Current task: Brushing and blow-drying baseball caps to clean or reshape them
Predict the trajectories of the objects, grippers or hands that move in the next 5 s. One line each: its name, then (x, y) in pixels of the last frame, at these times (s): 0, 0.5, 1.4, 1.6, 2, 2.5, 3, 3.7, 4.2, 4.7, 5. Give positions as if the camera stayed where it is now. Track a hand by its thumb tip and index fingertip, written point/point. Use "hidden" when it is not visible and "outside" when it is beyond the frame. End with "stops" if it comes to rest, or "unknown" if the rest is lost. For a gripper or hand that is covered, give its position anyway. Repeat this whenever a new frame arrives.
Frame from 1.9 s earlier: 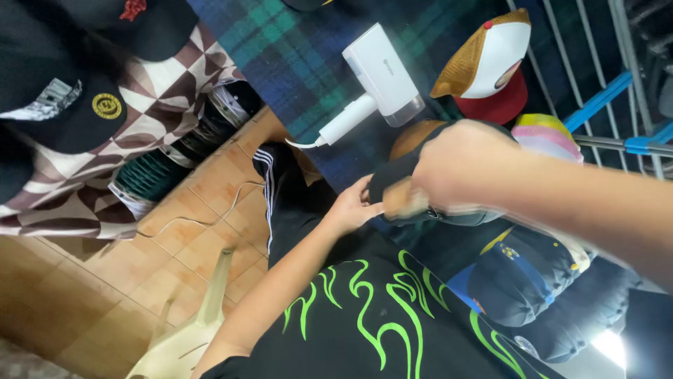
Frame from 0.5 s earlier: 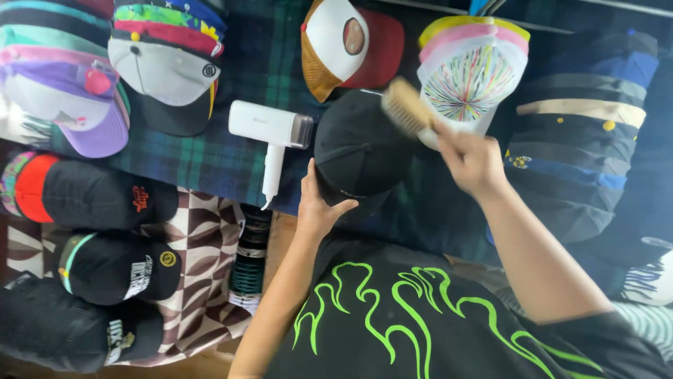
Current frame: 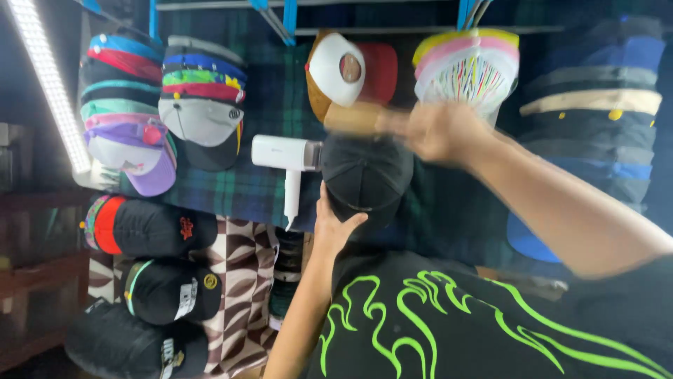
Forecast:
wooden bristle brush: (366, 120) (359, 197) (411, 147) (431, 202) (395, 86) (322, 140) (423, 205) (425, 151) (389, 226) (323, 274) (386, 219)
black baseball cap with small white lettering: (366, 175) (366, 158) (383, 176) (378, 170) (375, 167) (371, 183) (382, 169) (385, 178) (376, 187) stops
left hand: (367, 217)/(320, 181) (367, 216)/(320, 185) (365, 144)/(360, 122) (341, 142)/(341, 124) (324, 140)/(327, 123) (270, 166)/(273, 154) (366, 150)/(355, 126) (376, 135)/(382, 116) (389, 163)/(398, 144) stops
right hand: (402, 130)/(409, 125) (402, 195)/(381, 195) (431, 182)/(429, 158) (447, 234)/(445, 214) (420, 115)/(425, 125) (342, 145)/(331, 141) (437, 242)/(437, 218) (420, 193)/(431, 169) (375, 256)/(389, 240) (310, 304)/(318, 288) (364, 242)/(387, 229)

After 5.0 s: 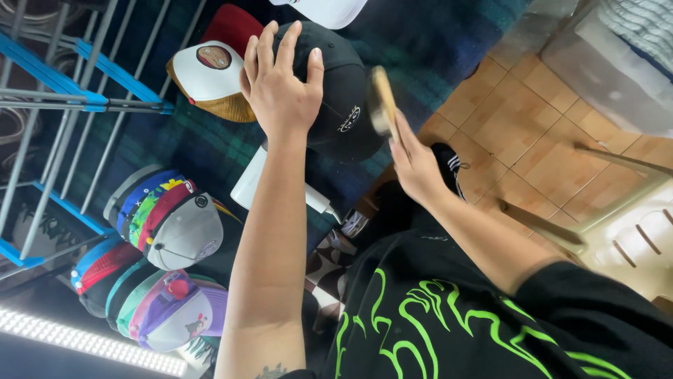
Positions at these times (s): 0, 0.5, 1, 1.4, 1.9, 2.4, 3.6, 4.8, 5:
wooden bristle brush: (384, 105) (412, 207) (303, 158) (466, 135) (309, 159) (418, 134) (404, 80) (348, 136) (383, 111)
black baseball cap with small white lettering: (339, 93) (339, 97) (345, 91) (339, 95) (341, 88) (340, 88) (339, 83) (324, 86) (317, 91)
left hand: (314, 53)/(298, 25) (306, 52)/(295, 26) (307, 51)/(296, 25) (304, 57)/(292, 32) (304, 55)/(293, 28) (306, 55)/(293, 28) (290, 49)/(289, 25) (247, 35)/(285, 28) (242, 35)/(282, 26)
right hand: (394, 143)/(397, 112) (439, 233)/(425, 215) (323, 167)/(297, 156) (502, 160)/(483, 146) (335, 166)/(307, 162) (431, 179)/(440, 143) (409, 125)/(419, 98) (398, 152)/(373, 148) (427, 129)/(407, 122)

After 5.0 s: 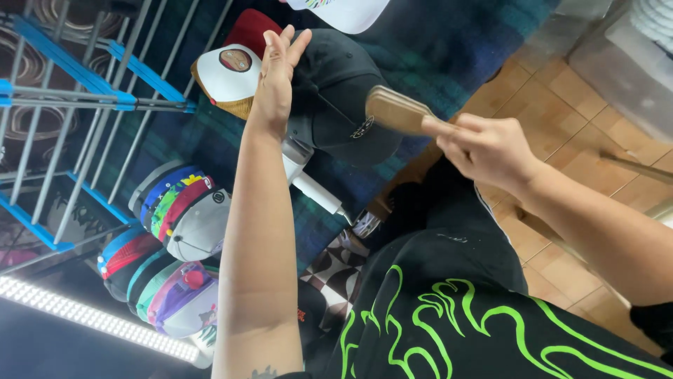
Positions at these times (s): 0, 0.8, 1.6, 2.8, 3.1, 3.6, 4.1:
wooden bristle brush: (403, 114) (385, 149) (472, 125) (384, 55) (424, 210) (325, 162) (471, 141)
black baseball cap with small white lettering: (339, 93) (333, 92) (352, 91) (350, 98) (346, 101) (353, 95) (351, 95)
left hand: (269, 38)/(308, 28) (261, 41)/(305, 36) (339, 63)/(316, 30) stops
right hand: (447, 133)/(427, 126) (432, 153)/(399, 148) (487, 166)/(487, 144) (396, 83)/(398, 52) (451, 237)/(438, 214) (351, 172)/(316, 161) (484, 186)/(491, 155)

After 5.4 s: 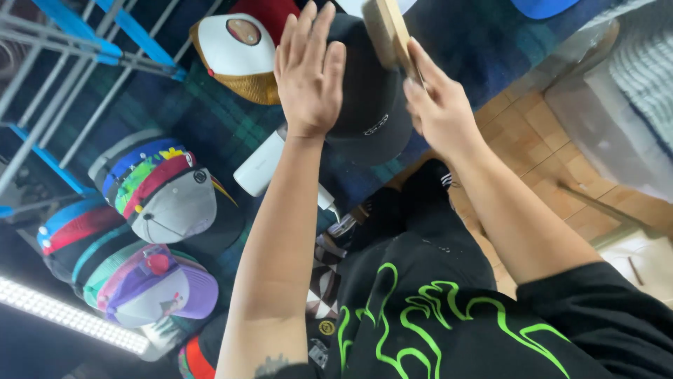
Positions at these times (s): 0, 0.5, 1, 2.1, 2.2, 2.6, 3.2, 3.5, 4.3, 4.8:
wooden bristle brush: (391, 37) (350, 110) (366, 1) (322, 126) (250, 97) (321, 151) (340, 9) (464, 98) (436, 75) (339, 10)
black baseball cap with small white lettering: (366, 93) (351, 74) (360, 78) (369, 87) (357, 88) (373, 87) (355, 96) (349, 102) (345, 99) (339, 104)
left hand: (337, 48)/(328, 11) (375, 163)/(351, 151) (378, 154)/(369, 150) (377, 159)/(364, 158) (376, 158)/(363, 158) (376, 155)/(365, 156) (375, 163)/(365, 164) (380, 157)/(354, 157) (386, 138)/(332, 143) (385, 137)/(334, 143)
right hand: (409, 82)/(414, 41) (395, 128)/(376, 122) (419, 18)/(388, 10) (340, 57)/(318, 115) (255, 77)/(256, 83) (320, 146)/(311, 134) outside (514, 101)/(489, 89) (470, 98)/(455, 75) (377, 34)/(360, 12)

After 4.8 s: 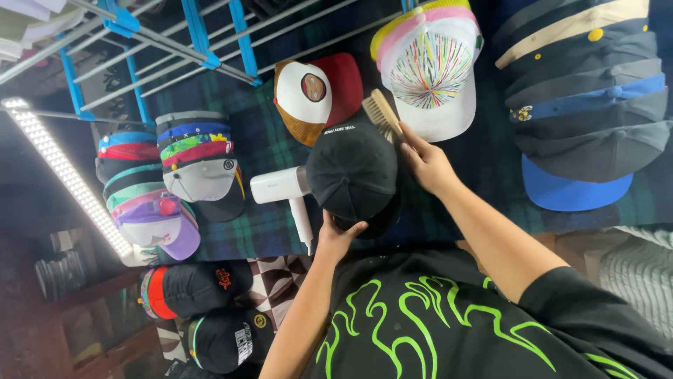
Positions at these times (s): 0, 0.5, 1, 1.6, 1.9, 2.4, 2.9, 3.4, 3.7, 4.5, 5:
wooden bristle brush: (385, 116) (362, 111) (315, 139) (426, 171) (419, 167) (414, 213) (411, 208) (316, 207) (360, 244) (470, 190) (459, 197)
black baseball cap with small white lettering: (352, 174) (344, 174) (333, 180) (334, 178) (354, 176) (342, 203) (334, 206) (326, 199) (333, 198) (338, 201) (334, 191)
left hand: (368, 220)/(334, 197) (370, 221)/(332, 199) (368, 222)/(331, 200) (368, 222)/(333, 199) (368, 221)/(332, 199) (364, 221)/(333, 196) (338, 214)/(339, 205) (337, 212)/(359, 216) (343, 213)/(364, 215) (338, 207)/(341, 203) (316, 212)/(293, 209)
right hand: (402, 147)/(400, 125) (385, 117)/(375, 109) (330, 133)/(324, 132) (442, 205)/(440, 183) (430, 202)/(431, 181) (416, 254)/(423, 232) (401, 244)/(414, 229) (339, 233)/(321, 220) (379, 274)/(369, 260) (469, 209)/(475, 201) (461, 225)/(457, 211)

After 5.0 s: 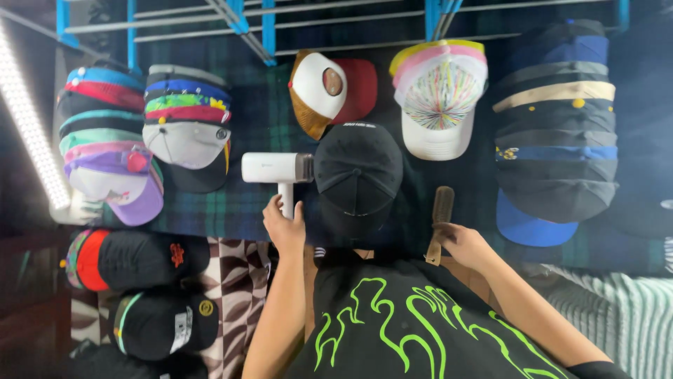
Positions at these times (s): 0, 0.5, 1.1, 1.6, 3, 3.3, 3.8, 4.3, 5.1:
white handheld steamer dryer: (278, 173) (273, 174) (426, 172) (438, 197) (355, 122) (329, 118) (407, 88) (444, 124) (452, 148)
black baseball cap with small white lettering: (357, 175) (357, 175) (357, 175) (370, 170) (359, 181) (360, 180) (356, 167) (368, 165) (371, 168)
left hand: (301, 204)/(279, 195) (295, 202)/(293, 207) (417, 237)/(406, 216) (363, 154)/(358, 137) (317, 164)/(316, 147) (318, 165)/(314, 147) (328, 156)/(321, 144) (346, 155)/(327, 138) (344, 156)/(326, 139)
right hand: (439, 241)/(436, 228) (430, 230)/(422, 217) (396, 187)/(398, 181) (428, 222)/(427, 232) (363, 155)/(388, 132) (352, 142)/(369, 138) (418, 115)/(423, 123) (444, 140)/(445, 149) (447, 168)/(447, 178)

